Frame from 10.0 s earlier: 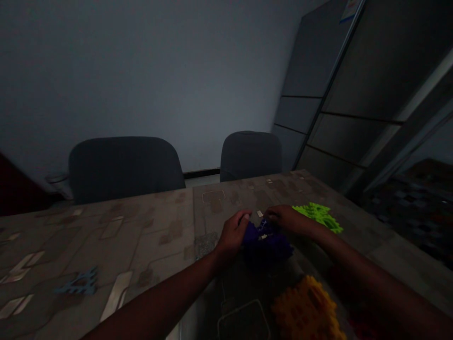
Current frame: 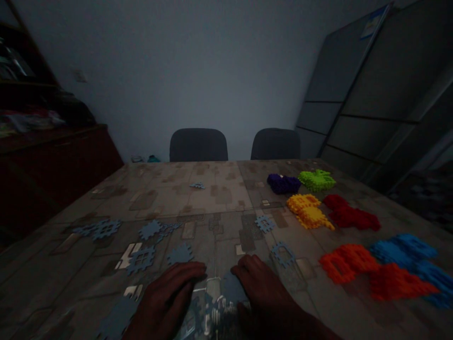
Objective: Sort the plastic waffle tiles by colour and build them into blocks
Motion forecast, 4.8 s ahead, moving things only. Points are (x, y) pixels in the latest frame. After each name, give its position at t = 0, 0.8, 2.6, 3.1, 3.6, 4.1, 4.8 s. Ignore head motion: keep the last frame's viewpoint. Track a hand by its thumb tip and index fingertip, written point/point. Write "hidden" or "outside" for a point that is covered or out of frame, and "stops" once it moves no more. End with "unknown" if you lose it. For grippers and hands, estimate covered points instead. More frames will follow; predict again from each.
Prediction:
solid grey waffle tile: (234, 287) (245, 297) (251, 295) (283, 237) (291, 232) (295, 237) (308, 227)
grey open frame tile: (282, 254) (282, 254) (282, 254) (282, 254) (282, 254) (282, 254) (290, 247)
left hand: (190, 282)/(204, 274) (199, 331)/(220, 313) unknown
right hand: (240, 310)/(228, 278) (261, 304)/(234, 285) (254, 309)/(243, 280) (289, 249)/(278, 231) (295, 242)/(288, 225) (300, 249)/(294, 237) (307, 233)/(306, 222)

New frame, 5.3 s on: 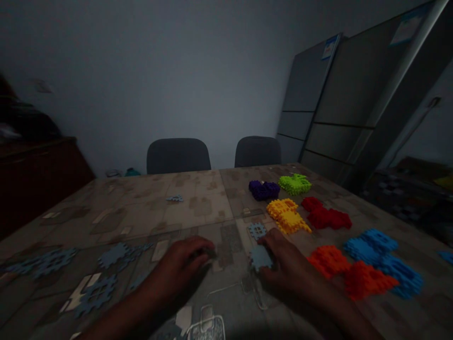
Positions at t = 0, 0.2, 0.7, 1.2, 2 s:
solid grey waffle tile: (260, 256) (239, 284) (240, 287) (243, 292) (248, 271)
solid grey waffle tile: (140, 281) (140, 281) (140, 281) (146, 285) (227, 261)
left hand: (207, 254)/(214, 253) (157, 261)/(163, 256) (125, 294)/(138, 265) (141, 300)/(154, 272) (224, 276)/(231, 250)
right hand: (267, 270)/(259, 252) (252, 302)/(236, 275) (252, 306)/(234, 268) (257, 311)/(241, 275) (264, 258)/(254, 245)

